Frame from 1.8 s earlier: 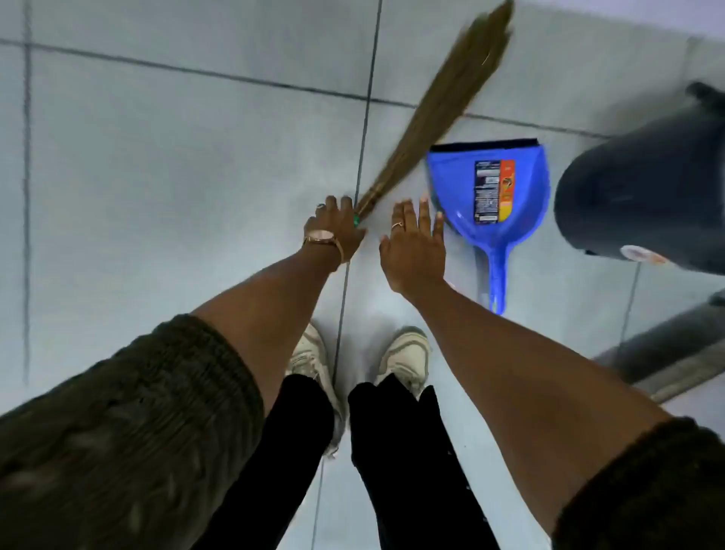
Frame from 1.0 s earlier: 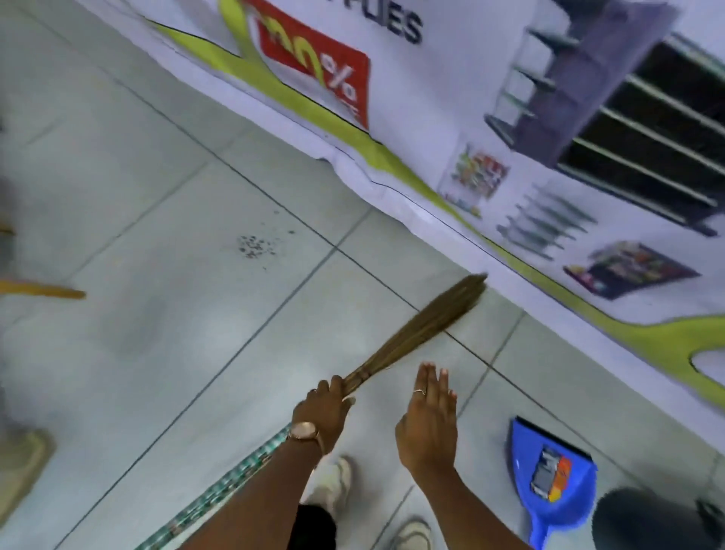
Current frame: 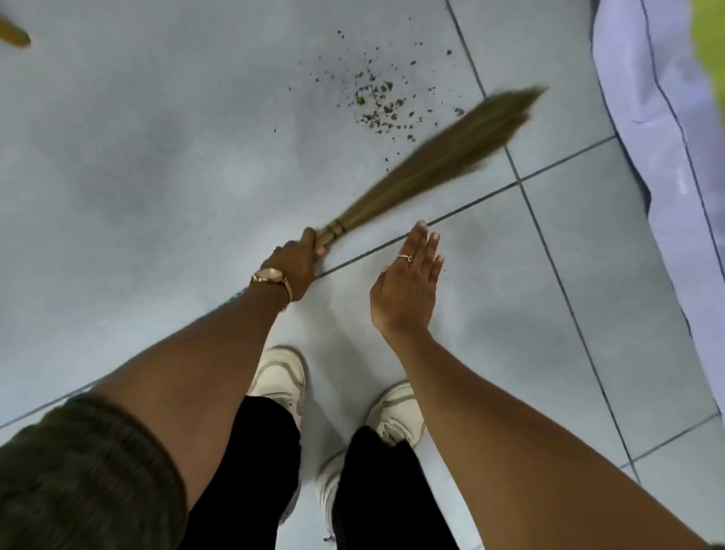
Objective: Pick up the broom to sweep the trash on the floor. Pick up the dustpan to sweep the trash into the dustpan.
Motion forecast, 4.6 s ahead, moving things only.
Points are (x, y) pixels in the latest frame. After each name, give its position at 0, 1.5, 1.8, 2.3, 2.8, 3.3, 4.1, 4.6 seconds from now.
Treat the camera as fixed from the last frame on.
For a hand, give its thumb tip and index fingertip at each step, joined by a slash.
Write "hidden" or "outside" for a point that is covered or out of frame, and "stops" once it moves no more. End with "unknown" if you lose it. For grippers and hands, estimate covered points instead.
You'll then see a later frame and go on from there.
grass broom with green handle: (362, 211) (308, 145) (277, 45) outside (364, 27) (649, 307) outside outside
left hand: (317, 253)/(310, 241) (277, 224)/(264, 222) (256, 118)/(235, 64) (360, 19)/outside (293, 104)/(309, 42) (477, 536)/(445, 308) outside outside
right hand: (397, 268)/(426, 226) (371, 190)/(422, 155) (361, 170)/(413, 134) (420, 192)/(462, 142) (436, 285)/(510, 193) outside outside outside

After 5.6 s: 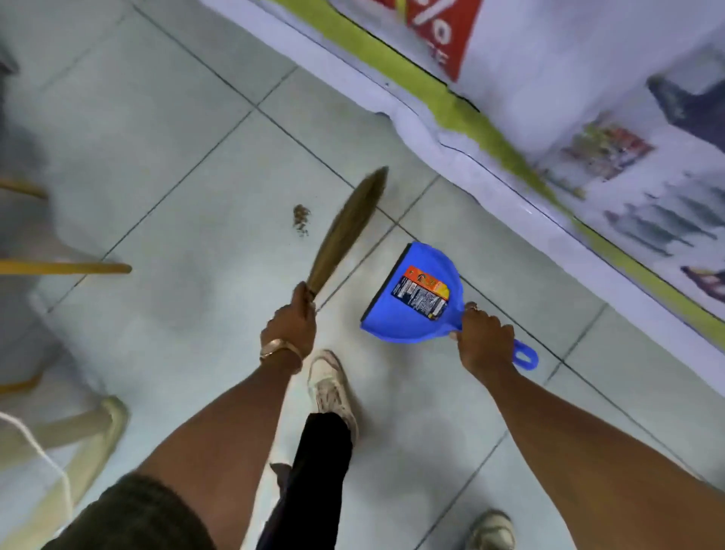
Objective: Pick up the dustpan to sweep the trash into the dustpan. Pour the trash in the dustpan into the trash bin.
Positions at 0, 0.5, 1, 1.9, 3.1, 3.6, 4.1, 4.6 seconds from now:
grass broom with green handle: (324, 265) (219, 252) (281, 270) (272, 236) (276, 306) (244, 216) (503, 317) outside
blue plastic dustpan: (424, 298) (355, 247) (345, 224) (369, 226) (348, 253) (373, 267) (711, 457) outside
pile of brown trash crumbs: (300, 218) (300, 218) (321, 218) (358, 219) (334, 240) (362, 247) outside outside
left hand: (311, 302)/(302, 280) (214, 280)/(206, 266) (265, 297)/(262, 286) (263, 258)/(259, 247) (271, 342)/(261, 320) (236, 262)/(220, 236) (440, 389)/(461, 303) outside
right hand: (464, 332)/(471, 313) (366, 253)/(371, 240) (366, 228)/(366, 217) (386, 247)/(393, 238) (367, 275)/(370, 264) (407, 329)/(419, 313) outside outside

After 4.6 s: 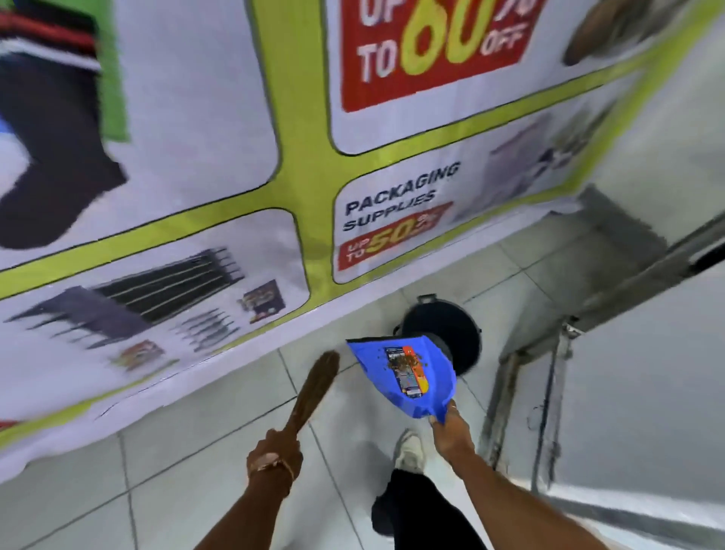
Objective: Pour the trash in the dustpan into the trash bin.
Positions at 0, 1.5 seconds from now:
blue plastic dustpan: (409, 375) (389, 428)
left hand: (301, 436)/(300, 409) (305, 453)/(296, 441)
right hand: (433, 420)/(445, 406) (420, 479)/(422, 461)

